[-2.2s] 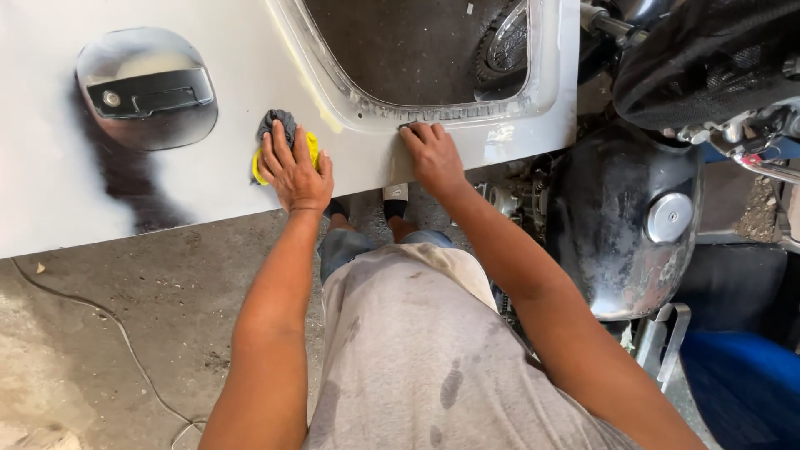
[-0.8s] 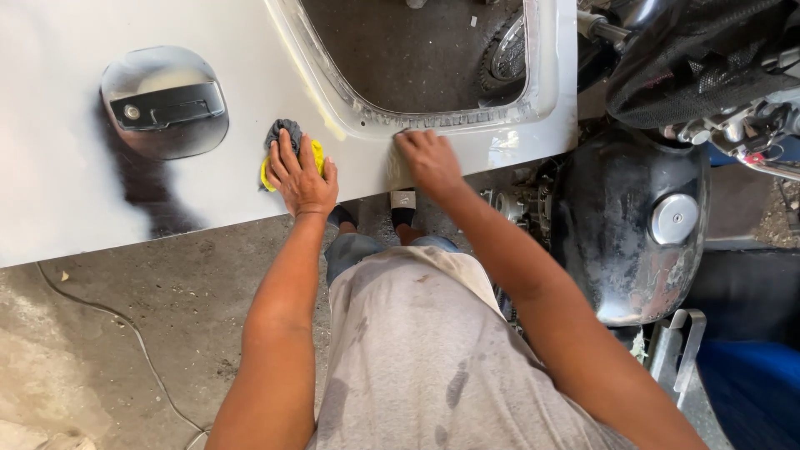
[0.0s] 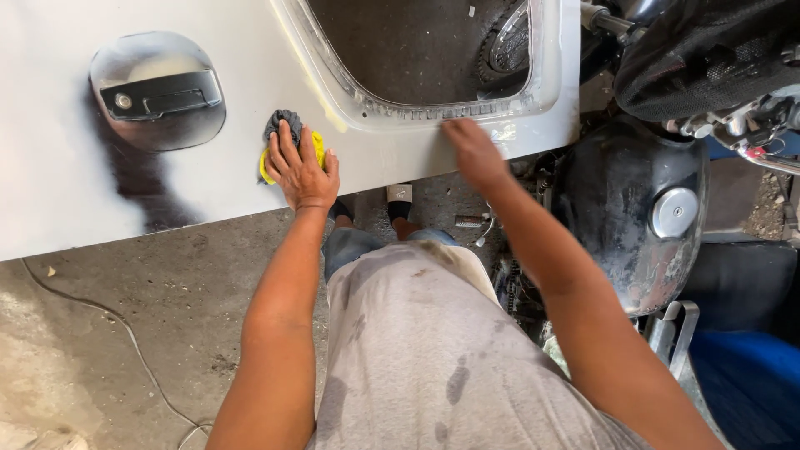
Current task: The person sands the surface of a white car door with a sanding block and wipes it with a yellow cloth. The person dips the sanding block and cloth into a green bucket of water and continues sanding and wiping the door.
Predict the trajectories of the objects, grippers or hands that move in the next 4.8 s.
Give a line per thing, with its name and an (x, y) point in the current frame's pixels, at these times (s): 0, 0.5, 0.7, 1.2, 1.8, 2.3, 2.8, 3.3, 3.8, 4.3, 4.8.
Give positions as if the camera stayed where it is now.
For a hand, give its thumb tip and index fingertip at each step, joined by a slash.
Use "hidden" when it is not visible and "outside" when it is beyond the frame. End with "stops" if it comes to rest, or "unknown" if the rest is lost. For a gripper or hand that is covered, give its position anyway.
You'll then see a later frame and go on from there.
yellow and grey cloth: (290, 146) (287, 142) (290, 143) (291, 143) (291, 142) (291, 147) (293, 145) (293, 144) (292, 145) (315, 147) (371, 155)
small dark sanding block: (450, 126) (462, 120) (523, 112) (410, 128) (363, 126) (530, 112) (400, 129) (375, 131) (528, 127) (550, 126) (570, 131)
left hand: (331, 152)/(305, 126) (331, 151)/(304, 125) (331, 151)/(305, 125) (331, 151)/(306, 125) (332, 150)/(305, 125) (333, 151)/(305, 125) (333, 151)/(308, 125) (332, 152)/(307, 126) (332, 151)/(306, 125) (355, 156)/(328, 128) (405, 175)/(390, 143)
right hand: (462, 139)/(445, 121) (470, 140)/(459, 120) (529, 128)/(515, 111) (423, 146)/(409, 125) (376, 147)/(361, 121) (538, 129)/(526, 111) (408, 144)/(394, 129) (377, 150)/(370, 132) (510, 146)/(530, 123) (509, 149)/(545, 126) (530, 153)/(567, 131)

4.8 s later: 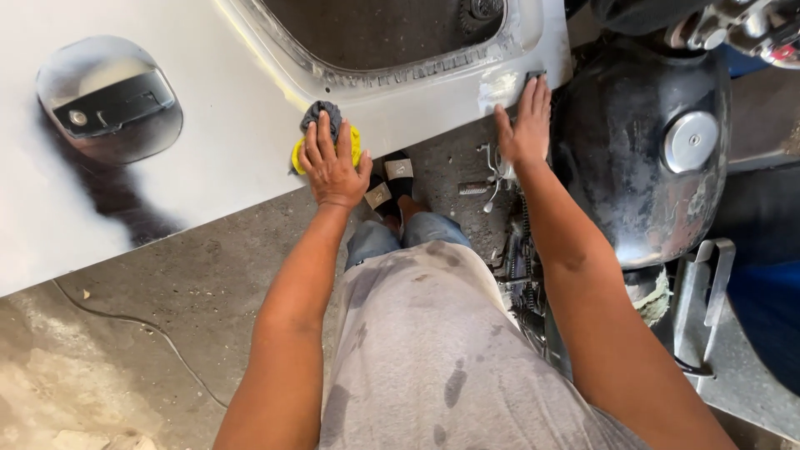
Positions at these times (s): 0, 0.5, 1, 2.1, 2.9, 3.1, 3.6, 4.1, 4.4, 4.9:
yellow and grey cloth: (325, 136) (323, 140) (326, 143) (323, 144) (319, 144) (315, 143) (253, 145) (209, 171) (129, 166) (127, 167)
small dark sanding block: (535, 79) (529, 83) (544, 77) (489, 97) (406, 115) (517, 70) (440, 83) (245, 162) (374, 100) (298, 124)
left hand: (365, 153)/(343, 121) (368, 151)/(339, 121) (370, 153)/(339, 124) (370, 152)/(338, 124) (364, 153)/(336, 124) (362, 154)/(333, 125) (264, 154)/(253, 124) (231, 184)/(221, 162) (159, 176)/(139, 157) (157, 174)/(135, 153)
right hand: (495, 110)/(533, 80) (491, 116)/(524, 84) (501, 110)/(538, 79) (452, 133)/(486, 95) (410, 167)/(406, 117) (474, 104)/(508, 72) (417, 130)/(432, 89) (258, 209)/(246, 165) (347, 135)/(375, 105) (290, 166)/(299, 125)

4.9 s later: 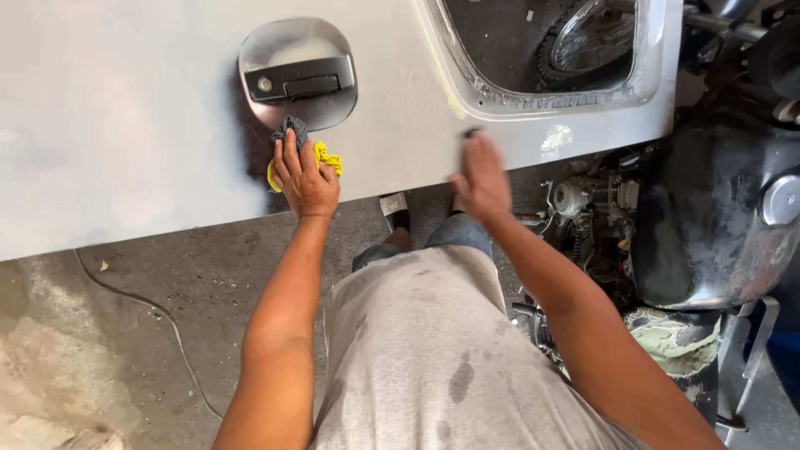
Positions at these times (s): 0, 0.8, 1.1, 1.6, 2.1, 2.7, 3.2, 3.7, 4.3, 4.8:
yellow and grey cloth: (299, 154) (386, 134) (377, 60) (371, 43) stops
small dark sanding block: (474, 136) (429, 155) (474, 108) (447, 54) (430, 11) (430, 13) outside outside outside (451, 57)
left hand: (322, 164)/(310, 141) (410, 158)/(405, 126) (393, 83)/(393, 49) (396, 66)/(389, 29) stops
right hand: (454, 175)/(473, 138) (426, 200)/(433, 160) (463, 144)/(474, 111) (459, 90)/(451, 54) (441, 45)/(436, 10) (442, 43)/(434, 9) (427, 17)/outside (425, 12)/outside (437, 37)/outside (469, 96)/(456, 56)

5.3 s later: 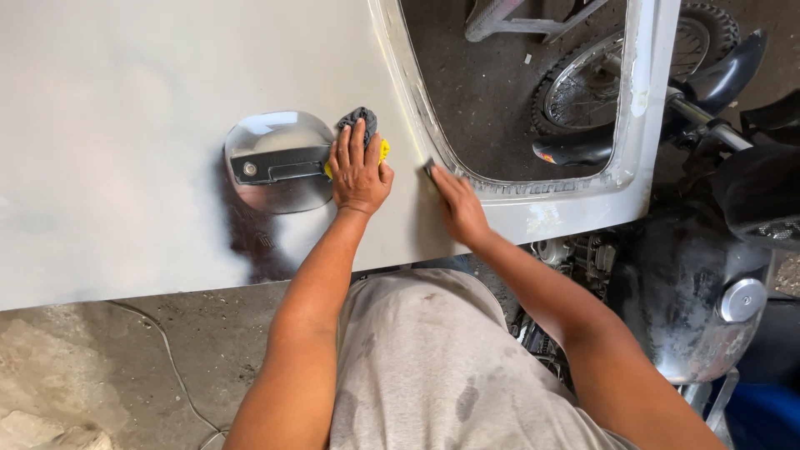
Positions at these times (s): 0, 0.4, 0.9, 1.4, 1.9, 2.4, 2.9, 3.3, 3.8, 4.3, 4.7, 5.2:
yellow and grey cloth: (358, 143) (359, 143) (359, 143) (359, 143) (361, 141) (365, 140) (365, 60) (446, 174) (411, 122) (439, 172) (457, 189) (329, 187)
small dark sanding block: (431, 167) (400, 79) (413, 110) (433, 168) (432, 159) (415, 101) (482, 190) (504, 186) (520, 192) (507, 189) (526, 186) (516, 183)
left hand: (382, 163)/(376, 133) (382, 166)/(377, 133) (384, 165)/(377, 133) (384, 162)/(377, 133) (386, 161)/(380, 132) (389, 162)/(384, 130) (401, 81)/(394, 48) (455, 189)/(452, 172) (425, 141)/(431, 122) (463, 193)/(463, 178) (475, 202)/(478, 186) (346, 195)/(333, 180)
right hand: (447, 199)/(435, 169) (408, 111)/(403, 79) (423, 144)/(416, 111) (449, 195)/(438, 168) (448, 188)/(437, 159) (426, 134)/(418, 101) (491, 207)/(485, 186) (512, 200)/(511, 180) (529, 208)/(529, 188) (513, 212)/(515, 191) (532, 198)/(526, 184) (528, 201)/(520, 187)

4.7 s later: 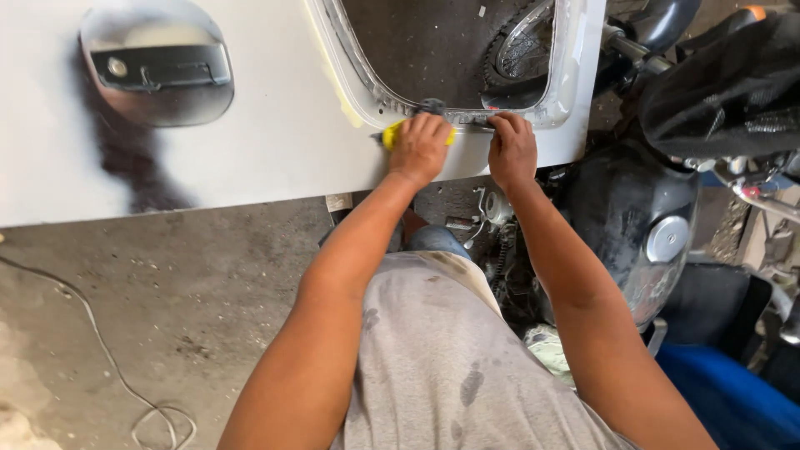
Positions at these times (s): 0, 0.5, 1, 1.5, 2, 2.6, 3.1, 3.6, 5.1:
yellow and grey cloth: (420, 126) (281, 116) (281, 121) (281, 125) (281, 118) (284, 118) (286, 121) (287, 122) (476, 136)
small dark sanding block: (491, 122) (481, 120) (475, 127) (399, 130) (364, 109) (359, 101) (361, 105) (368, 108) (548, 129)
left hand: (439, 141)/(442, 122) (301, 127)/(284, 108) (303, 126)/(285, 108) (303, 128)/(285, 108) (303, 126)/(286, 106) (306, 125)/(287, 105) (307, 126)/(289, 107) (309, 126)/(290, 107) (478, 162)/(499, 152)
right hand: (497, 136)/(491, 119) (493, 139)/(485, 124) (490, 137)/(481, 124) (420, 141)/(402, 126) (388, 128)/(372, 109) (375, 121)/(361, 101) (377, 116)/(365, 96) (383, 117)/(370, 98) (552, 141)/(555, 127)

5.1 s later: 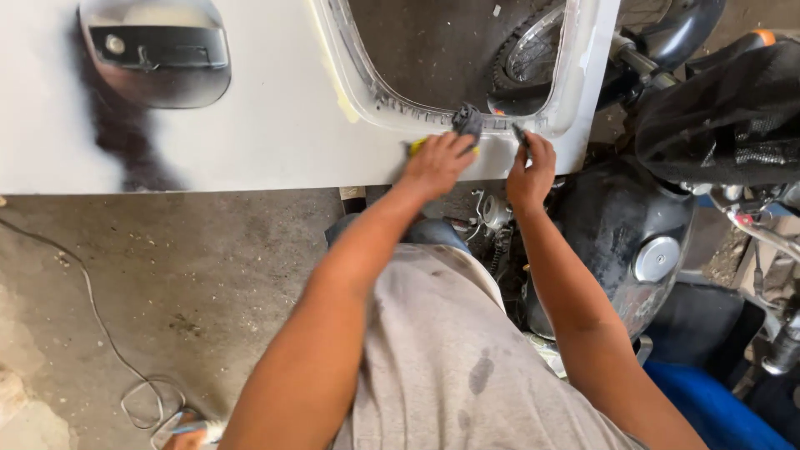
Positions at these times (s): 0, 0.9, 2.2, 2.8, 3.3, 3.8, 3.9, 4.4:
yellow and grey cloth: (450, 136) (155, 116) (174, 93) (127, 5) outside outside stops
small dark sanding block: (520, 135) (359, 141) (276, 66) (280, 10) (266, 63) (252, 116) (246, 63) (255, 107)
left hand: (451, 163)/(472, 154) (180, 137)/(165, 109) (200, 108)/(187, 81) (153, 11)/outside outside stops
right hand: (523, 148)/(526, 133) (329, 174)/(352, 143) (273, 118)/(280, 77) (258, 58)/(284, 17) (253, 112)/(270, 71) (251, 161)/(256, 119) (241, 112)/(249, 70) (244, 154)/(258, 112)

